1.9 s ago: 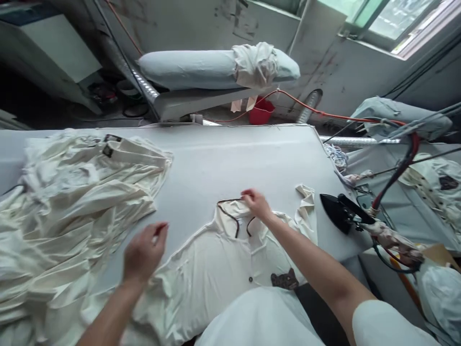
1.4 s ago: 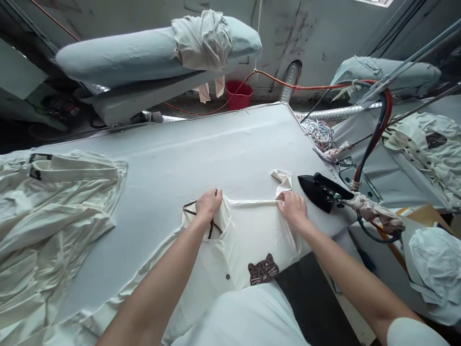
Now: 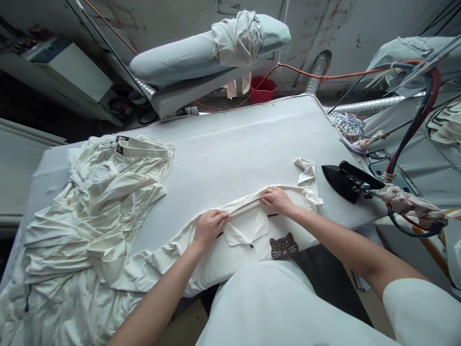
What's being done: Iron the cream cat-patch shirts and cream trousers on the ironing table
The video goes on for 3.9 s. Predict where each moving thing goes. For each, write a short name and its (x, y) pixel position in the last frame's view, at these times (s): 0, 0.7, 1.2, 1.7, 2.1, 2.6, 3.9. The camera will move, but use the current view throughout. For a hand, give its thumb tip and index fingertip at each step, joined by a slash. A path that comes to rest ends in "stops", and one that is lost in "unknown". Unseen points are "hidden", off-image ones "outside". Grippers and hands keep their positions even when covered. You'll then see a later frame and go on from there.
cream cat-patch shirt: (241, 246) (237, 237) (228, 237) (254, 231) (256, 230) (252, 233) (240, 229)
black steam iron: (346, 182) (346, 182) (346, 182) (346, 182) (346, 182) (346, 182) (272, 210)
left hand: (224, 216)/(228, 214) (216, 196)/(217, 204) (195, 208)/(194, 211) (258, 180)/(256, 187) (251, 181)/(250, 191) (228, 210)/(228, 199) (254, 181)/(253, 177)
right hand: (259, 199)/(259, 201) (254, 183)/(253, 184) (228, 187)/(224, 195) (300, 186)/(307, 191) (286, 190)/(287, 177) (319, 176)/(325, 160) (256, 203)/(265, 206)

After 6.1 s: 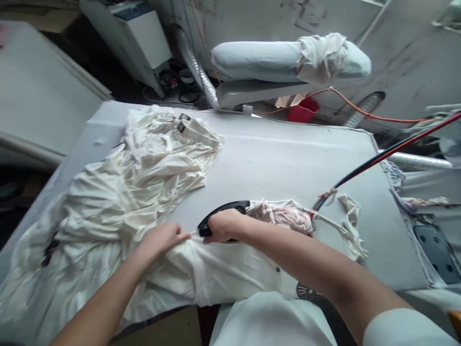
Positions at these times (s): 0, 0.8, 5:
cream cat-patch shirt: (241, 264) (267, 260) hidden
black steam iron: (223, 219) (314, 226) hidden
left hand: (192, 233)/(179, 242) (256, 198)/(252, 202) unknown
right hand: (206, 246)/(216, 235) (307, 217)/(310, 222) unknown

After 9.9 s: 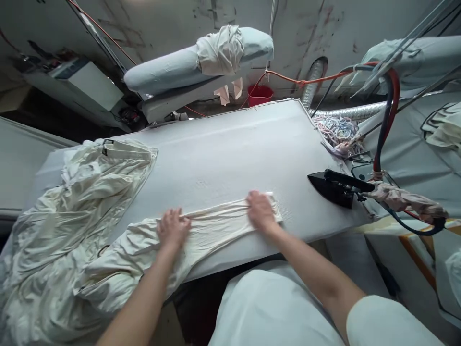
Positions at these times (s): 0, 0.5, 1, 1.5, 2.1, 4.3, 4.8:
cream cat-patch shirt: (148, 255) (152, 250) (171, 252) (149, 257) (132, 263) (212, 175) (198, 158)
black steam iron: (333, 187) (333, 187) (333, 187) (298, 209) (291, 220) (310, 190) (310, 190)
left hand: (186, 219)/(182, 211) (256, 209)/(252, 207) (277, 205)/(270, 199) (216, 204)/(217, 201) (177, 220)/(181, 224) (179, 187)/(186, 194) unknown
right hand: (253, 210)/(247, 201) (270, 218)/(273, 218) (308, 203)/(312, 193) (284, 213)/(292, 213) (282, 194)/(290, 204) (260, 185)/(266, 182) unknown

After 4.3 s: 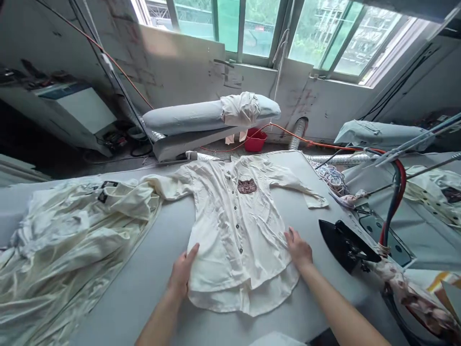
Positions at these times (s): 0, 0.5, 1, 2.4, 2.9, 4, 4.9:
cream cat-patch shirt: (238, 226) (240, 214) (244, 191) (242, 241) (241, 243) (238, 239) (242, 251)
black steam iron: (344, 245) (344, 245) (344, 245) (344, 245) (353, 244) (300, 306) outside

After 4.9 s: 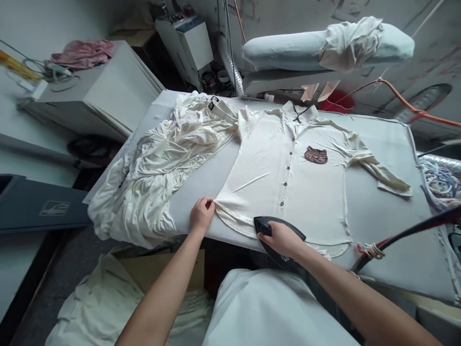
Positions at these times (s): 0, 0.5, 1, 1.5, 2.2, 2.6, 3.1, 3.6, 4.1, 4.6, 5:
cream cat-patch shirt: (288, 178) (278, 173) (269, 166) (268, 165) (276, 186) (271, 198) (265, 215) (265, 212) (261, 211) (266, 209) (275, 214)
black steam iron: (279, 238) (220, 209) (237, 173) (279, 193) (407, 217) stops
left hand: (212, 204)/(214, 204) (201, 198)/(203, 197) (208, 200)/(211, 210) (206, 204)/(207, 217) (219, 181)/(220, 187) unknown
right hand: (257, 234)/(264, 235) (204, 215)/(211, 213) (228, 175)/(235, 177) (270, 190)/(276, 190) (332, 204)/(331, 202) unknown

